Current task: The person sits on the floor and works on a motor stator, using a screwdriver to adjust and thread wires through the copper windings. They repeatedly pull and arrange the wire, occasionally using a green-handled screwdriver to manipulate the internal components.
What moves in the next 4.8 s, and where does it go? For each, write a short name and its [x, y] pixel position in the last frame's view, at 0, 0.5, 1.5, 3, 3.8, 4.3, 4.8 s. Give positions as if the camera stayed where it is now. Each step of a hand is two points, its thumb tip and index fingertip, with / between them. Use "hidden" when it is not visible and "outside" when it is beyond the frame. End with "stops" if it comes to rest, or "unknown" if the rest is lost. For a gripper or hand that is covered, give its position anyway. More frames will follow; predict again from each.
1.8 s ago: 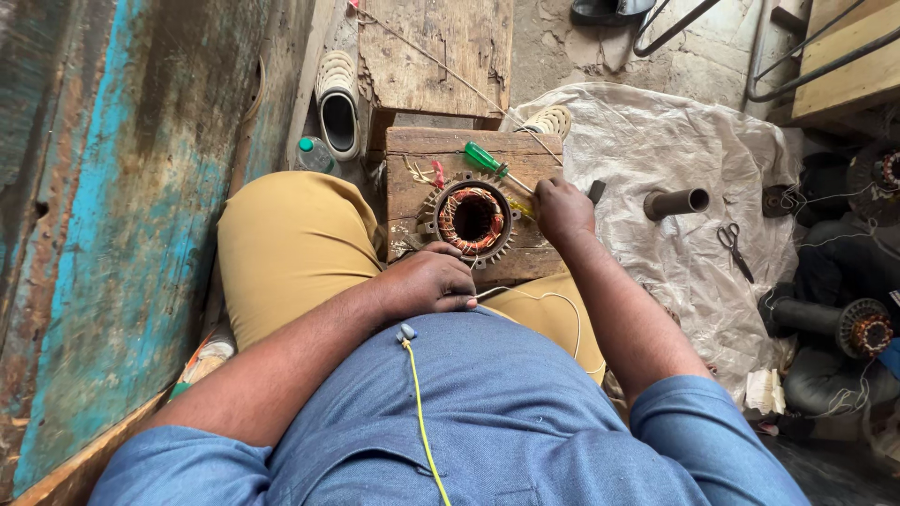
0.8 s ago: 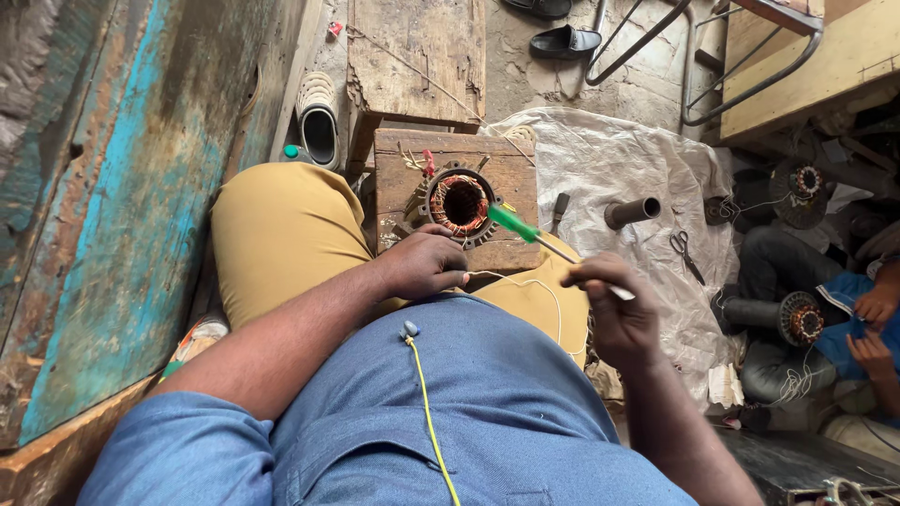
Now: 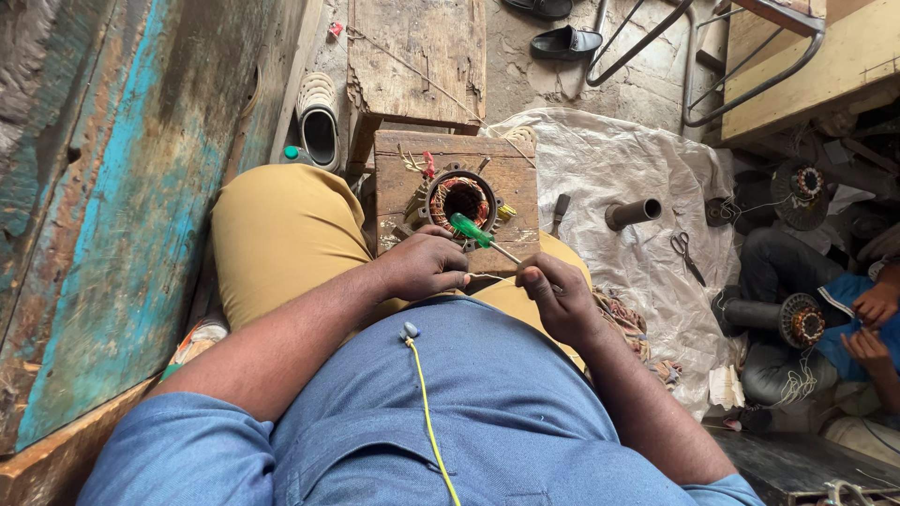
green-handled screwdriver: [485, 240] [517, 221] [482, 235] [555, 221] [548, 187] [509, 188] [489, 236]
long white lacing string: [491, 277] [512, 281] [491, 273] [519, 283] [522, 281] [519, 279] [510, 283]
right hand: [527, 270]/[526, 283] [566, 320]/[563, 313] [518, 299]/[529, 306] [592, 278]/[584, 255] [592, 260]/[585, 235] [570, 262]/[557, 236] [547, 276]/[531, 254]

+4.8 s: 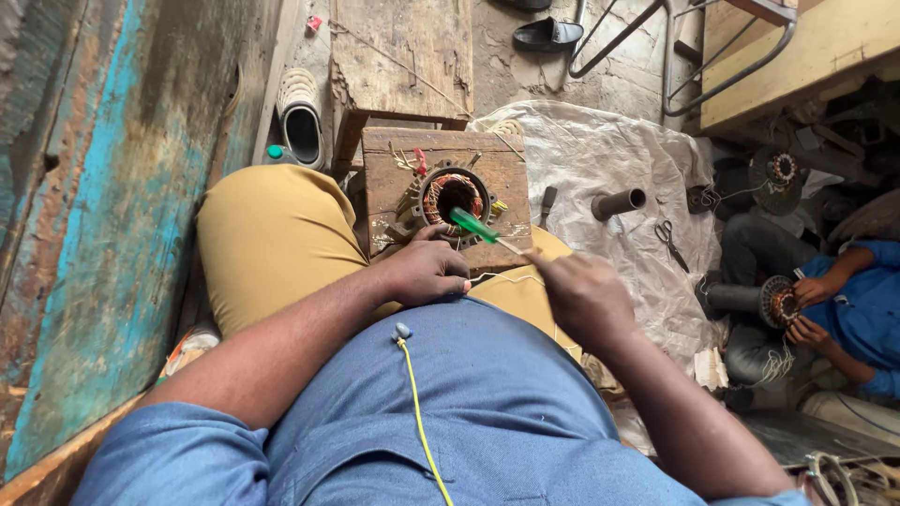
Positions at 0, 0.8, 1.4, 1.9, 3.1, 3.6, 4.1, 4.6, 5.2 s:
green-handled screwdriver: [488, 235] [501, 200] [502, 190] stops
long white lacing string: [509, 280] [496, 276] [487, 277] [474, 276] [500, 267] [499, 274] [500, 275] [492, 279] [516, 283]
left hand: [467, 286]/[462, 288] [466, 289]/[461, 291] [468, 289]/[461, 291] [468, 290]/[466, 288] [482, 261]/[458, 172] [465, 256]/[464, 177] [468, 257]/[464, 178] [444, 261]/[461, 177] [450, 273]/[471, 220]
right hand: [547, 271]/[530, 250] [530, 254]/[523, 236] [510, 250]/[516, 224] [506, 283]/[496, 259] [544, 317]/[531, 312] [545, 325]/[532, 318] [545, 322]/[533, 316] [548, 328]/[537, 323] [583, 331]/[573, 323]

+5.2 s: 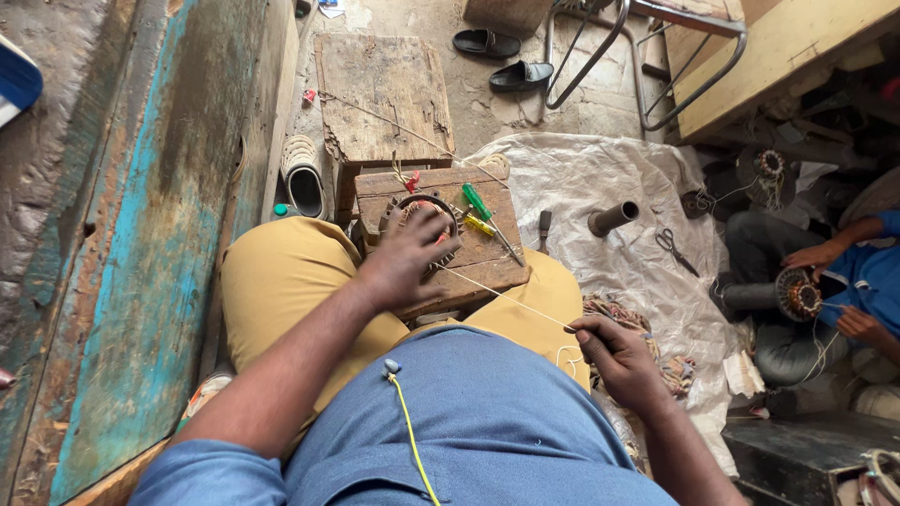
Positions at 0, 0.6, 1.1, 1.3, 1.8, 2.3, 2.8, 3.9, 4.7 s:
long white lacing string: [513, 301] [501, 273] [549, 298] [540, 308] [488, 304] stops
short off-white string piece: [415, 134] [415, 134] [415, 134] [415, 134] [415, 134] [415, 134] [420, 130] [451, 152] [556, 131]
left hand: [443, 295]/[457, 244] [326, 234]/[319, 192] [310, 275]/[302, 240] [311, 288]/[307, 250] [326, 257]/[315, 228] [377, 144]/[381, 141] [360, 138]/[360, 137] [427, 169]/[423, 169] [397, 139]/[390, 144]
right hand: [578, 336]/[569, 330] [661, 301]/[653, 291] [794, 317]/[793, 312] [773, 335]/[772, 327] [701, 350]/[706, 325] [590, 271]/[590, 249] [498, 188]/[496, 179] [500, 161]/[493, 159] [702, 157]/[704, 162]

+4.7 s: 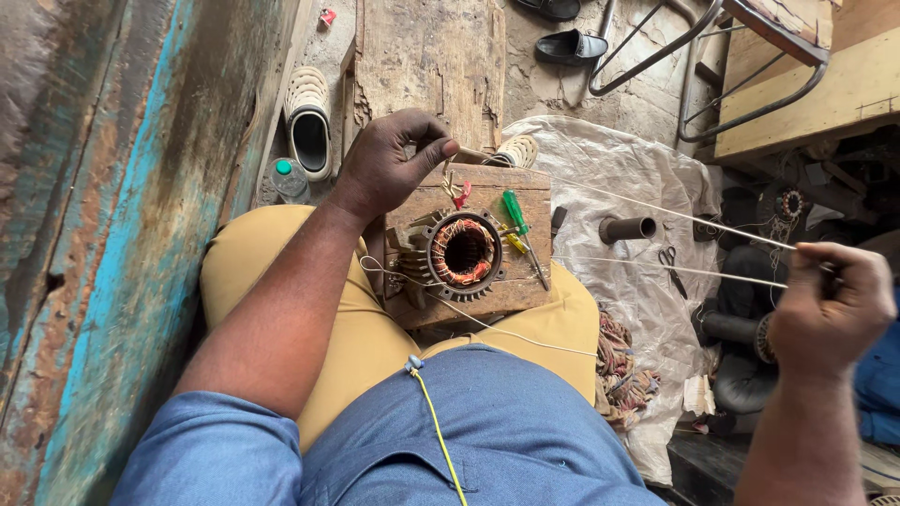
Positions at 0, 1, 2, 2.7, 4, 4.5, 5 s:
long white lacing string: [506, 332] [506, 332] [506, 332] [506, 332] [518, 347] [546, 364] [531, 343]
thin copper wire needle: [471, 152] hidden [599, 342] [635, 379] hidden [595, 386] [590, 390]
left hand: [457, 147]/[445, 146] [510, 230]/[491, 221] [576, 350]/[556, 338] [518, 289]/[504, 280] [512, 314]/[508, 300] [589, 407]/[584, 388] [564, 401]/[573, 385]
right hand: [803, 256]/[804, 262] [726, 392]/[740, 378] [607, 369]/[617, 371] [632, 392]/[648, 400] [673, 404]/[702, 389] [600, 403]/[608, 388] [599, 400]/[613, 394]

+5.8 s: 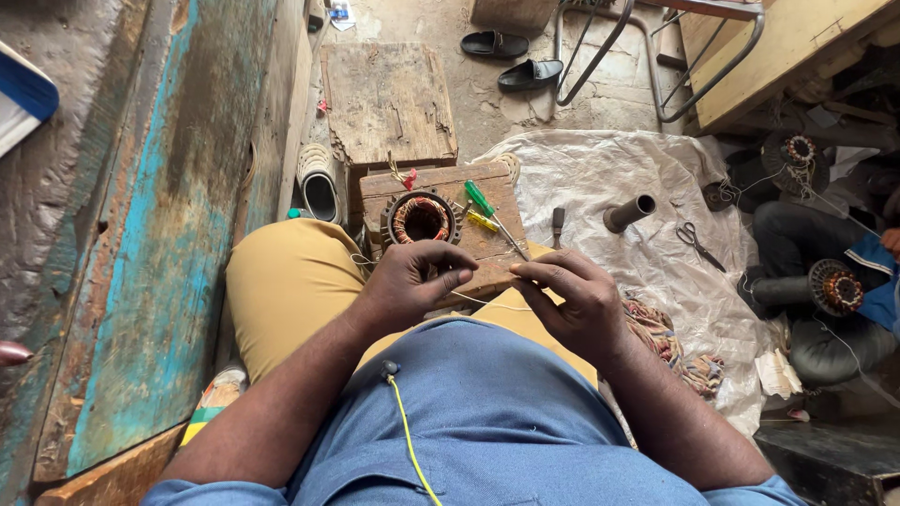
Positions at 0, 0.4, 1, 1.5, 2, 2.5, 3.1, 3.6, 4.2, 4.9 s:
long white lacing string: [492, 304] [465, 303] [465, 305] [470, 304] [468, 305] [469, 304] [468, 304] [470, 305] [468, 304] [465, 286]
thin copper wire needle: [496, 256] [479, 258] [536, 260] [531, 267] [529, 271] [530, 273] [534, 272] [536, 271] [535, 274] [528, 278]
left hand: [467, 279]/[471, 267] [426, 256]/[423, 229] [383, 267]/[368, 237] [381, 258]/[373, 249] [382, 264]/[362, 241] [375, 267]/[361, 250] [382, 261]/[365, 240] [384, 260]/[371, 253] [387, 261]/[379, 259] [396, 280]/[391, 282]
right hand: [518, 283]/[517, 268] [511, 270]/[511, 259] [550, 280]/[553, 268] [543, 289]/[546, 278] [540, 292]/[542, 280] [542, 292]/[544, 281] [546, 293]/[547, 281] [550, 294]/[551, 282] [546, 295]/[548, 283] [539, 296]/[540, 284]

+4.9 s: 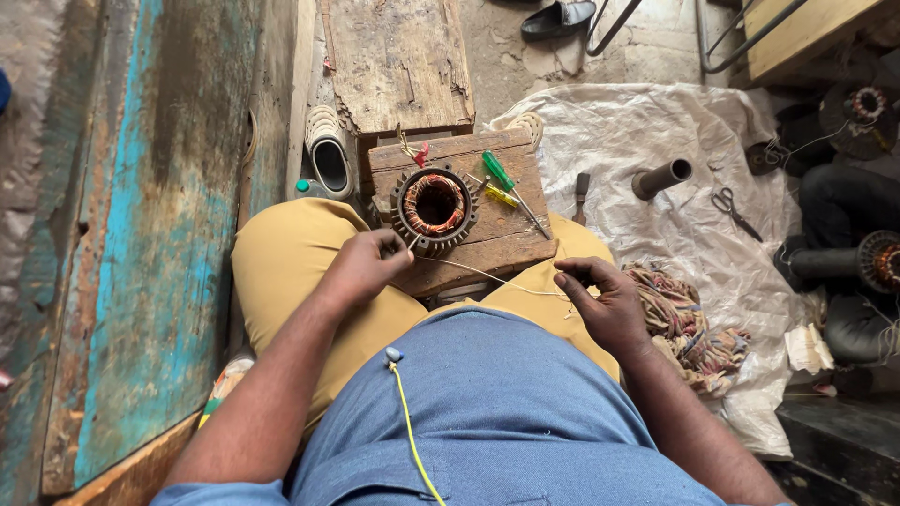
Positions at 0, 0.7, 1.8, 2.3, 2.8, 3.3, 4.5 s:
long white lacing string: [485, 274] [504, 257] [414, 212] [415, 202] stops
thin copper wire needle: [548, 260] [525, 225] [466, 186] [452, 192] [452, 198] [454, 208] [442, 206]
left hand: [409, 258]/[403, 260] [444, 239]/[442, 244] [404, 199]/[405, 220] [402, 201]/[398, 224] stops
right hand: [559, 280]/[561, 267] [537, 238]/[536, 225] [487, 200]/[476, 180] [487, 205]/[463, 186] [488, 210]/[460, 193] [490, 221]/[460, 203] [475, 217]/[450, 200]

